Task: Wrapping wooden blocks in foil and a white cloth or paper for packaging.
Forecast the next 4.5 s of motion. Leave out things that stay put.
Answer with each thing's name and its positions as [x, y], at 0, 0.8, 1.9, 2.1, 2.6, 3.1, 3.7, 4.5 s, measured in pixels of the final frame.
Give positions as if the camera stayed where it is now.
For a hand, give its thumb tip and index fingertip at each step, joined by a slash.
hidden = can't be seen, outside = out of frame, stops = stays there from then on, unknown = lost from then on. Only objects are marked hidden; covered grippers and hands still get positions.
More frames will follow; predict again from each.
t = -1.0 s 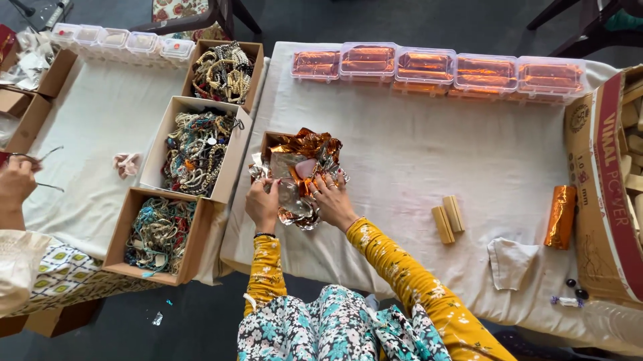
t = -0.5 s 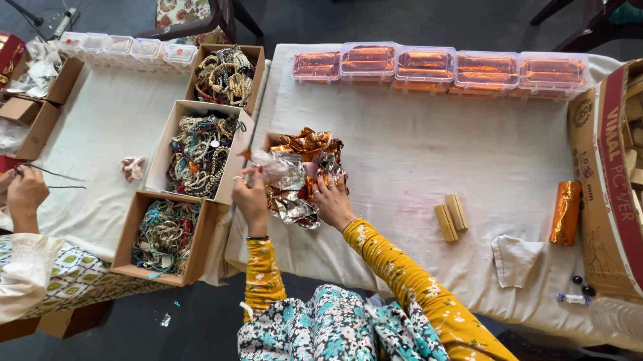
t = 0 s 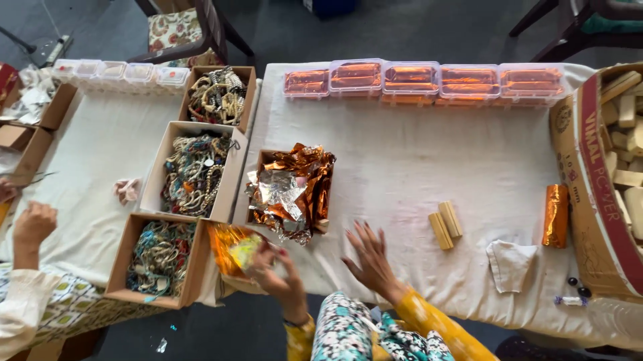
copper and silver foil sheet: [234, 249] [404, 310] [433, 291] [420, 260] [408, 242] [384, 227] stops
wooden block: [450, 220] [450, 220] [450, 220] [450, 220] [450, 220] [450, 220] [445, 215] [467, 213]
left hand: [282, 254]/[276, 252] [417, 303]/[418, 294] [407, 276]/[406, 271] [397, 242]/[395, 241] [419, 232]/[405, 213] [404, 250]/[396, 224] [405, 248]/[396, 218] [406, 247]/[396, 218]
right hand: [343, 259]/[349, 231] [411, 313]/[410, 291] [463, 307]/[468, 299] [458, 276]/[460, 270] [419, 242]/[417, 241] [410, 252]/[408, 251] [439, 223]/[451, 210] [456, 229]/[466, 216]

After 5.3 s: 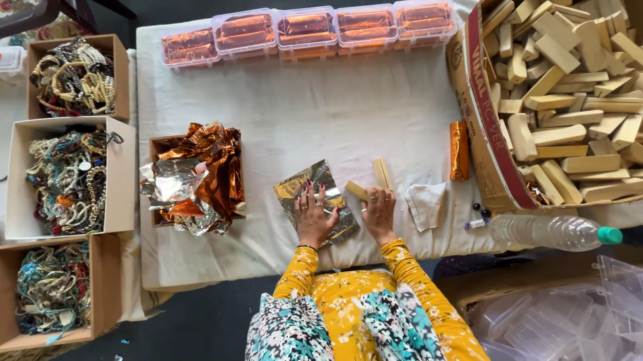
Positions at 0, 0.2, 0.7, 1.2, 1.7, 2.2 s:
copper and silver foil sheet: [315, 201] [316, 201] [316, 201] [316, 199] [336, 188] [335, 184]
wooden block: [358, 191] [355, 195] [355, 193] [354, 194] [347, 188] [336, 192]
wooden block: [382, 173] [381, 173] [360, 188] [359, 188] [351, 182] [339, 185]
left hand: [336, 209]/[321, 185] [336, 210]/[321, 185] [336, 210]/[322, 185] [339, 208]/[323, 183] [356, 212]/[325, 167] [350, 221]/[315, 187]
right hand: [362, 199]/[366, 189] [364, 191]/[372, 181] [369, 198]/[362, 180] [358, 206]/[359, 185] [352, 195]/[351, 175] [344, 198]/[338, 180]

